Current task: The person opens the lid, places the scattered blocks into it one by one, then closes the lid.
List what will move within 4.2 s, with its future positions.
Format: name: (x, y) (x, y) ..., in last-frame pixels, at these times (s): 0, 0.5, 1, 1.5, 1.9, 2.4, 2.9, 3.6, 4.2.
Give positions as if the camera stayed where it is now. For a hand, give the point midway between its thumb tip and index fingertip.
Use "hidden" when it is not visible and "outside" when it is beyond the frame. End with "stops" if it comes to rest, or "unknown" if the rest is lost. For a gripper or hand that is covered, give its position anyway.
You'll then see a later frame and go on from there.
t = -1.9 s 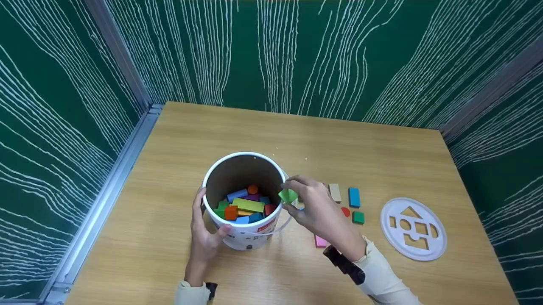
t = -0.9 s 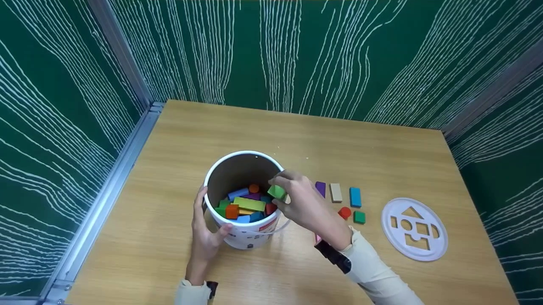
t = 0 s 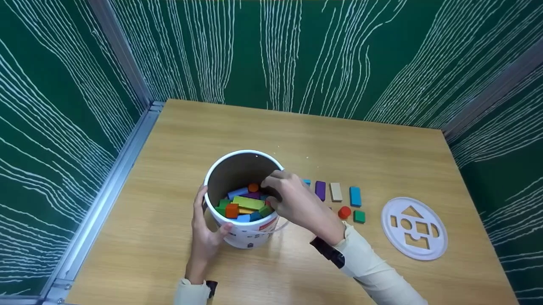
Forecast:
right hand: (274, 194) (280, 196) (293, 200) (301, 206) (306, 210) (310, 213) (316, 218) (323, 227) (327, 232)

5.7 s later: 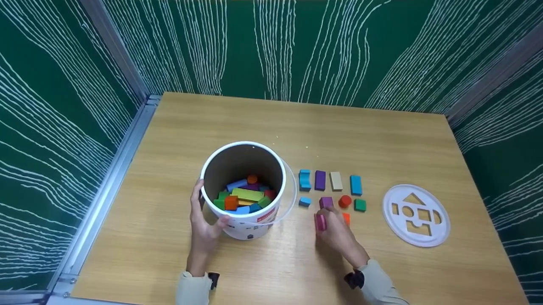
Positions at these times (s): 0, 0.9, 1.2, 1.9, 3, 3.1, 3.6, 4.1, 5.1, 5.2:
pink rectangular block: (321, 224) (320, 227) (322, 228) (320, 230) (317, 209) (316, 207) (310, 198) (297, 187) (280, 176) (278, 174)
right hand: (329, 221) (329, 223) (329, 225) (328, 225) (323, 205) (322, 204) (315, 198) (302, 187) (285, 176) (283, 175)

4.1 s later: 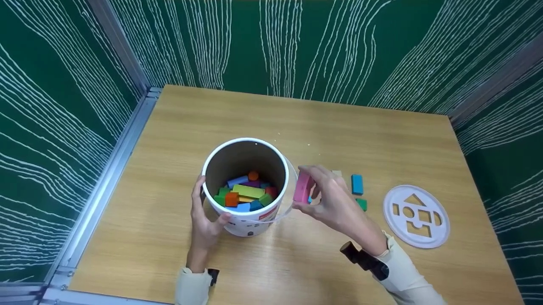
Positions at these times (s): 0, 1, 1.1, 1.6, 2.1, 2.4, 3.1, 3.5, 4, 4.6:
pink rectangular block: (303, 187) (285, 175) (283, 173) (274, 172) (266, 176) (265, 177) (238, 206) stops
right hand: (305, 187) (289, 174) (287, 173) (279, 171) (271, 175) (269, 176) (266, 179) (272, 180) (286, 182) (308, 184)

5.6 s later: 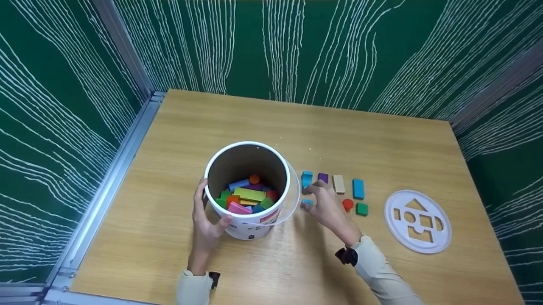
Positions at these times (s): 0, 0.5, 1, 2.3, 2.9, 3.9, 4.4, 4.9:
right hand: (312, 198) (310, 199) (309, 199) (314, 201) (312, 205) (311, 203) (315, 196) (321, 189)

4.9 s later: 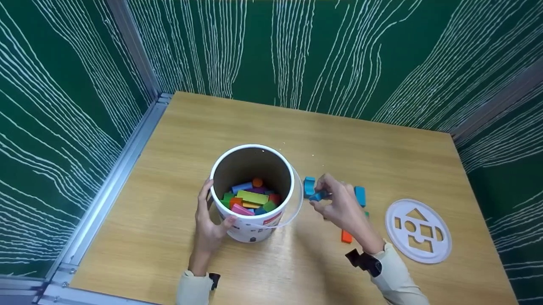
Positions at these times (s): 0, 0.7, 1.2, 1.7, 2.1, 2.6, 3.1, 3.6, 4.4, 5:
small blue triangular block: (317, 197) (308, 186) (297, 180) (276, 180) (245, 183) stops
right hand: (324, 194) (314, 186) (301, 181) (280, 184) (271, 186) (271, 187) (287, 187) (308, 192) (332, 197) (339, 201)

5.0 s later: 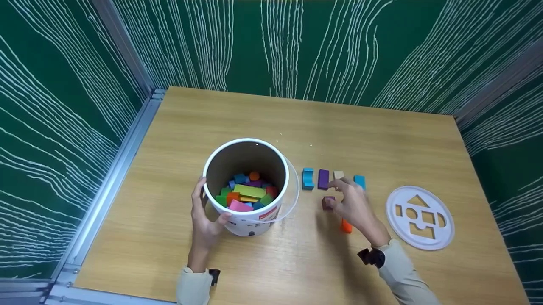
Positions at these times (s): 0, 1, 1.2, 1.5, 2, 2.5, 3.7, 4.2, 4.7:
purple cube block: (328, 202) (328, 201) (327, 201) (326, 202) (326, 202) (324, 200) (322, 181) (314, 176) (309, 174)
right hand: (337, 192) (333, 197) (332, 198) (332, 199) (332, 201) (332, 200) (327, 181) (319, 176) (314, 174)

